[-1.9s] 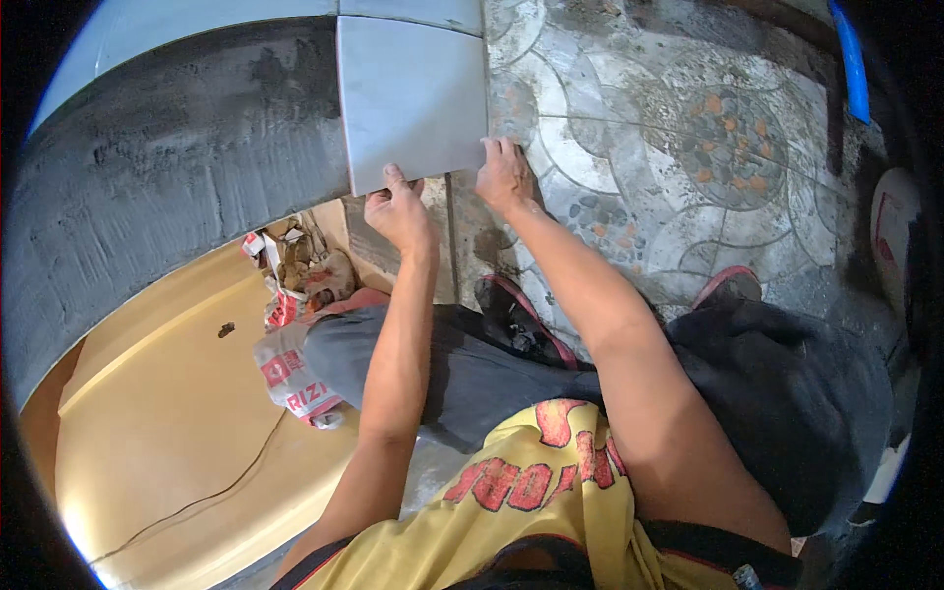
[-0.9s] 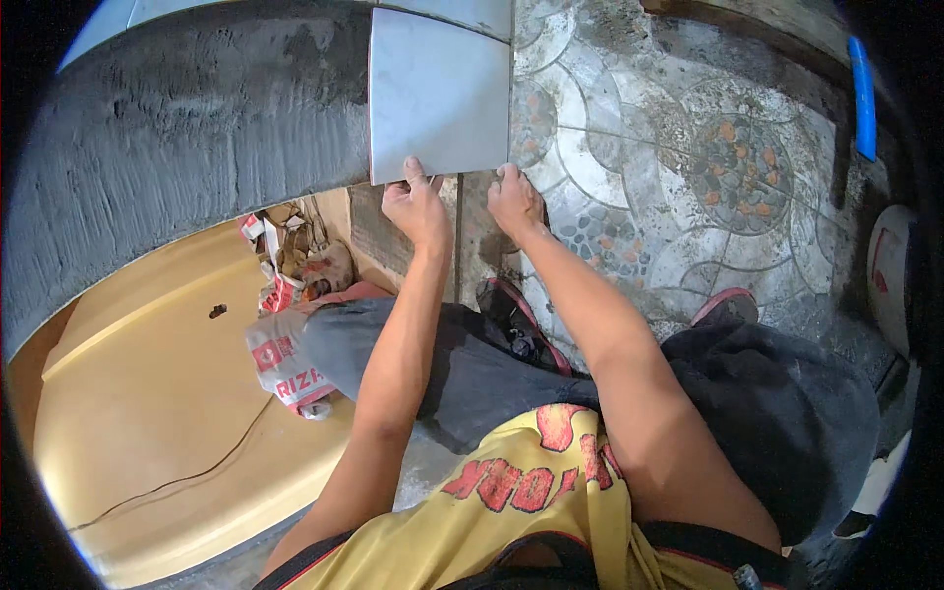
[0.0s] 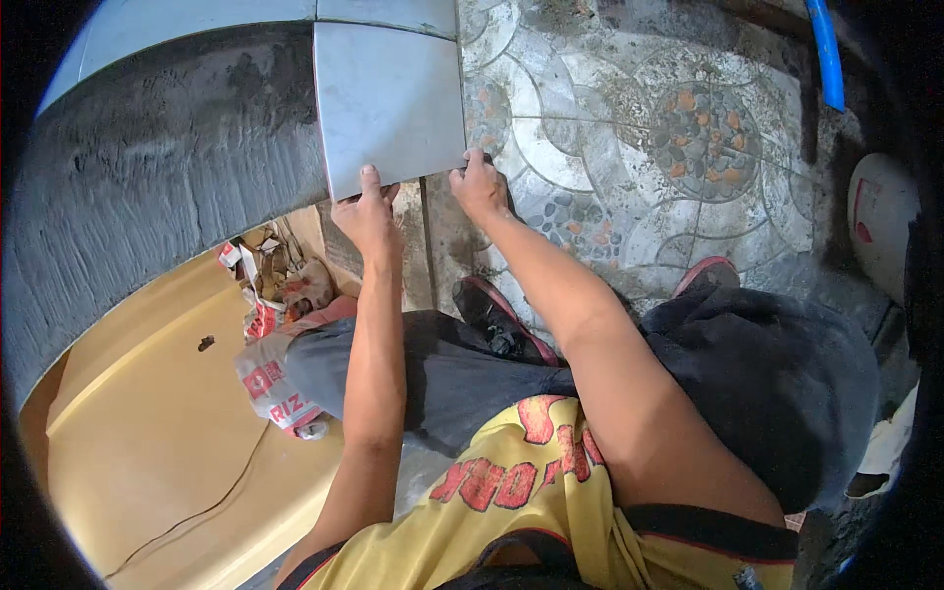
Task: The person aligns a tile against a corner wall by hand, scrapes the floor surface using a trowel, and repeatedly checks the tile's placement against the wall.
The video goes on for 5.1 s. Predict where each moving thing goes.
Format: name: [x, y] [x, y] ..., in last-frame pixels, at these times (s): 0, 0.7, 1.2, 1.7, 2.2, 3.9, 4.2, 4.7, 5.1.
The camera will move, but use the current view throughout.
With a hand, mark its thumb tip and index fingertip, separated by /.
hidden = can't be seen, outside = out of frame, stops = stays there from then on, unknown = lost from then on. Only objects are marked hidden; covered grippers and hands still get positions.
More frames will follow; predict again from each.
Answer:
light grey ceramic tile: [389, 106] [384, 171] [367, 244] [387, 254] [381, 253] [381, 247] [384, 246] [382, 246] [377, 253]
blue-handled trowel: [823, 44] [823, 44] hidden hidden [675, 43] [499, 116] [488, 110] [496, 115] [522, 53]
left hand: [365, 167]/[362, 161] [351, 222]/[348, 207] [345, 296]/[343, 272] [362, 303]/[356, 280] [366, 295]/[359, 268] [363, 287]/[364, 273] [368, 287]/[368, 271] [366, 291]/[367, 280] [363, 292]/[368, 281]
right hand: [456, 171]/[470, 155] [483, 29]/[491, 40] unknown

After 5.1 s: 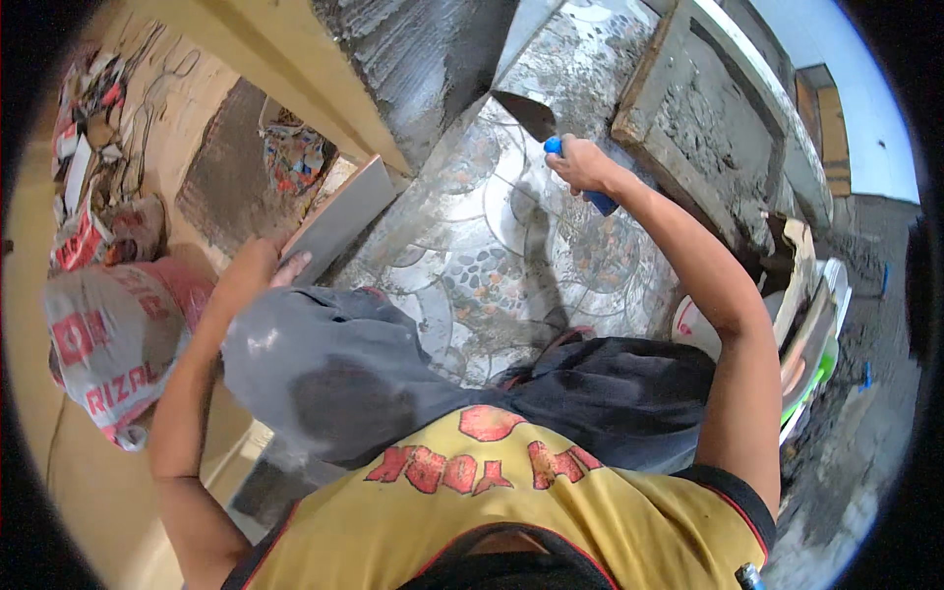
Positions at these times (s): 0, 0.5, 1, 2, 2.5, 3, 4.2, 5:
blue-handled trowel: [555, 143] [528, 145] [534, 139] [498, 172] [506, 167] [506, 167] [513, 169] [499, 179]
right hand: [546, 161]/[565, 163] [537, 160]/[539, 155] [542, 151]/[547, 148] [486, 188]/[512, 184] [498, 182]/[515, 180] [499, 182]/[518, 183] [507, 184]/[522, 180] [492, 191]/[510, 189]

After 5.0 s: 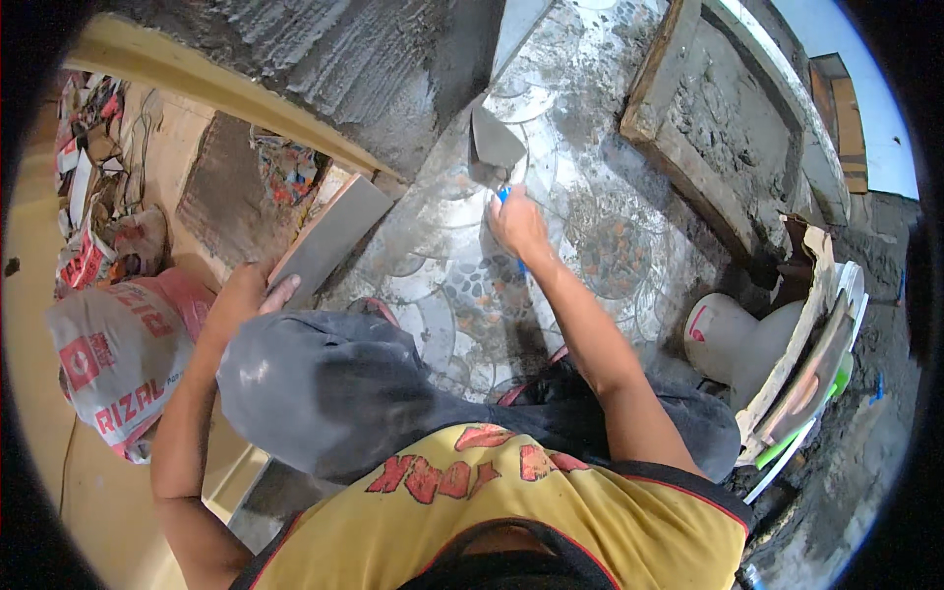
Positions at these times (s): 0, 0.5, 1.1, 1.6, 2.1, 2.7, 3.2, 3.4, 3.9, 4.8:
blue-handled trowel: [504, 181] [506, 188] [500, 183] [508, 180] [513, 173] [506, 169] [502, 179] [496, 198] [494, 206] [533, 146]
right hand: [497, 195]/[516, 192] [496, 203]/[516, 201] [493, 199]/[512, 199] [499, 190]/[520, 191] [505, 188]/[526, 189] [496, 184]/[518, 185] [493, 195]/[512, 195] [484, 213]/[507, 214] [487, 221]/[507, 222] [518, 150]/[536, 176]

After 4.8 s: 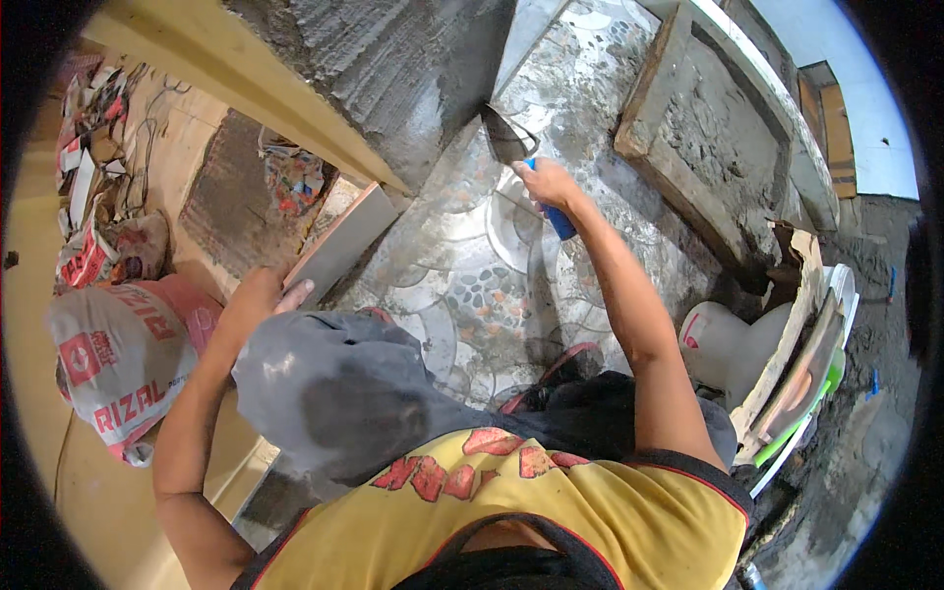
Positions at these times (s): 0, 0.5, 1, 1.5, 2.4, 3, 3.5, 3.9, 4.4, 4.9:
light grey ceramic tile: [341, 243] [344, 242] [342, 244] [340, 244] [342, 244] [342, 244] [328, 248] [318, 251] [312, 260] [317, 263]
blue-handled trowel: [528, 162] [527, 181] [531, 171] [520, 209] [501, 256] [509, 199] [482, 248] [457, 268] [509, 240] [523, 243]
left hand: [309, 287]/[297, 275] [314, 289]/[298, 278] [313, 288]/[293, 285] [310, 286]/[292, 285] [310, 291]/[294, 277] [310, 290]/[299, 273] [304, 294]/[291, 273] [289, 302]/[281, 286] [280, 306]/[273, 285] [283, 310]/[279, 290]
right hand: [513, 166]/[531, 192] [515, 190]/[534, 200] [519, 185]/[537, 195] [514, 214]/[534, 215] [502, 272]/[515, 259] [523, 218]/[525, 199] [487, 272]/[497, 255] [469, 280]/[480, 267] [529, 259]/[529, 244] [542, 253]/[543, 240]

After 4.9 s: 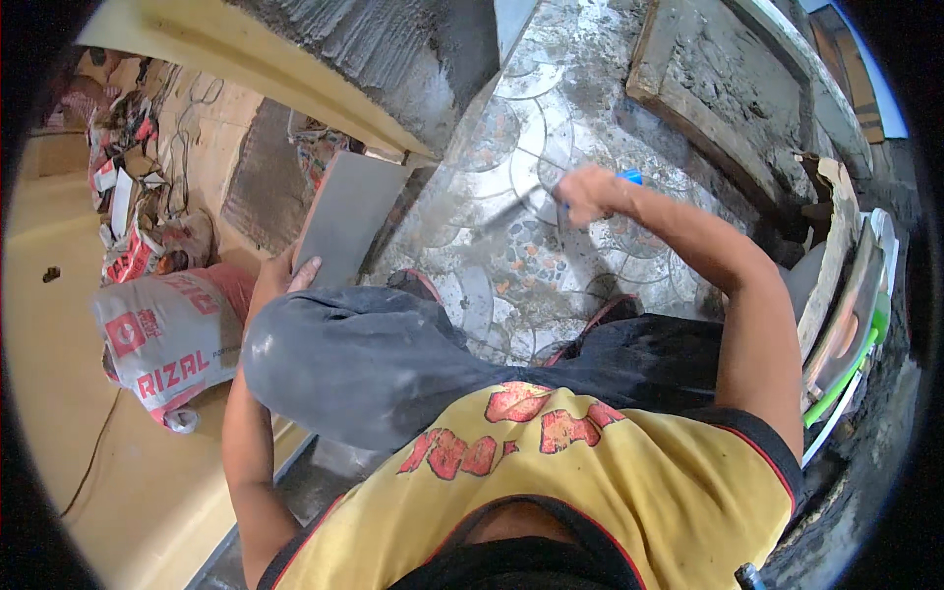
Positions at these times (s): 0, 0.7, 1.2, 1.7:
light grey ceramic tile: [348, 218] [368, 208] [422, 184] [472, 105]
blue-handled trowel: [553, 195] [621, 133] [615, 114] [613, 118]
left hand: [317, 261]/[315, 248] [327, 243]/[321, 229] [377, 219]/[384, 195] [459, 111]/[451, 99]
right hand: [574, 204]/[574, 193] [608, 149]/[615, 151] [594, 131]/[610, 126] [503, 154]/[512, 129]

